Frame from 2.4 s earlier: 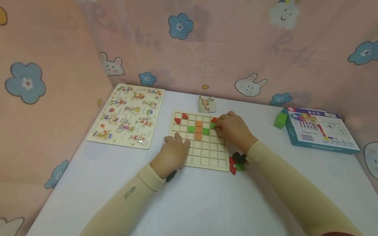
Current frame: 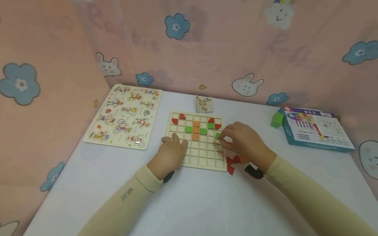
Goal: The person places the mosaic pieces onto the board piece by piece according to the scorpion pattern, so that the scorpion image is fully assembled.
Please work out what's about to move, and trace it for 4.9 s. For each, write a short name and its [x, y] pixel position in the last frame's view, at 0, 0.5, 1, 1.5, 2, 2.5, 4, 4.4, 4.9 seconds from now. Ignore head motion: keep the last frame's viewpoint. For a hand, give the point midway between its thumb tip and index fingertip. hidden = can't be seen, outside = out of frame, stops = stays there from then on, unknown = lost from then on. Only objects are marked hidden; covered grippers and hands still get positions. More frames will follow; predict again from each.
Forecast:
green square tile: [218, 136] [185, 119] [181, 122] stops
round white eye tile: [254, 142] [254, 142] [254, 142] [254, 142] [255, 141] [255, 141] [190, 117] stops
right hand: [225, 143] [191, 122] [190, 125] [188, 124] [217, 116] [257, 141] [195, 119] [195, 119] [199, 117]

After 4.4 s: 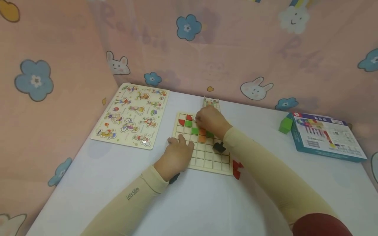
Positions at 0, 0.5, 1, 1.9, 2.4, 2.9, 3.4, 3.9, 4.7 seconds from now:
round white eye tile: hidden hidden hidden [266, 156] [251, 138] [213, 120] stops
left hand: [192, 149] [192, 149] [191, 150] [193, 150] [193, 151] [192, 157] stops
right hand: [202, 121] [205, 119] [243, 119] [269, 159] [252, 141] [217, 124] [216, 123] [222, 122] [263, 157]

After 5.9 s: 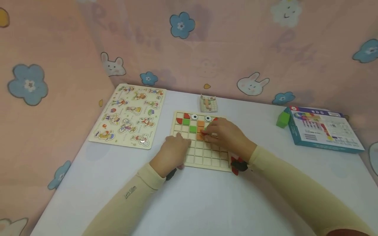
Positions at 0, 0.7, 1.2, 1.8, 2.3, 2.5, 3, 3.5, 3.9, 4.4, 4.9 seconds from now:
red quarter-circle tile: [203, 132] [192, 135] stops
red triangle tile: hidden hidden hidden [254, 153] [255, 146] [255, 146] [259, 145] [206, 150] [206, 153] stops
red triangle tile: [250, 151] [250, 151] [250, 151] [250, 151] [252, 143] stops
right hand: [209, 137] [199, 138] [225, 127] [259, 152] [260, 149] [260, 150] [260, 148] [212, 153] [212, 157] [227, 149] [256, 149]

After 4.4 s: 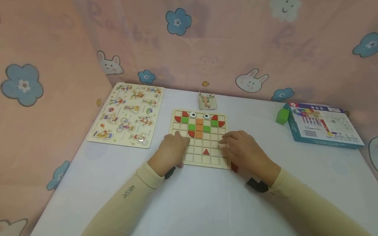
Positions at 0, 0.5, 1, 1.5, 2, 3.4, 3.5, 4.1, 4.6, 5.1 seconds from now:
red triangle tile: [252, 142] [252, 141] [250, 141] [211, 156] [206, 159] stops
red quarter-circle tile: [254, 155] [254, 155] [254, 155] [254, 155] [254, 155] [254, 152] [253, 149] [244, 138] [211, 122] [206, 122]
right hand: [226, 146] [255, 147] [254, 147] [218, 157] [211, 161] [258, 158] [258, 155] [248, 142] [215, 125] [211, 125]

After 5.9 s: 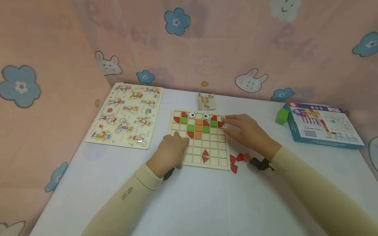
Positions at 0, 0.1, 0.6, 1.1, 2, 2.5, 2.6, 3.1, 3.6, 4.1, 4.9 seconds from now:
orange square tile: [247, 157] [247, 157] [246, 156] [245, 154] [197, 143] stops
red quarter-circle tile: [240, 157] [240, 157] [240, 157] [240, 157] [240, 157] [240, 157] [240, 157] [240, 157] [239, 158] [240, 154] [199, 122]
right hand: [227, 126] [235, 133] [251, 161] [251, 158] [203, 148] [204, 145] [204, 145] [230, 136] [245, 162] [247, 157] [205, 124]

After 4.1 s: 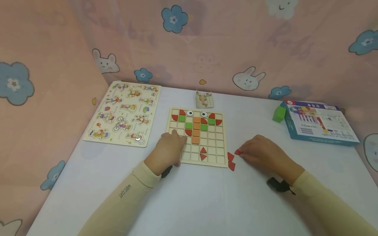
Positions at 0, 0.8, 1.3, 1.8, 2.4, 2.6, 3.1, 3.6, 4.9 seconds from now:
red quarter-circle tile: [238, 152] [196, 120] [188, 119] stops
red quarter-circle tile: [230, 157] [230, 157] [230, 157] [230, 157] [230, 157] [231, 156] [233, 149] [237, 146] [203, 134]
right hand: [244, 155] [203, 122] [194, 121] [201, 120] [235, 156] [235, 158] [239, 151] [241, 148] [211, 135]

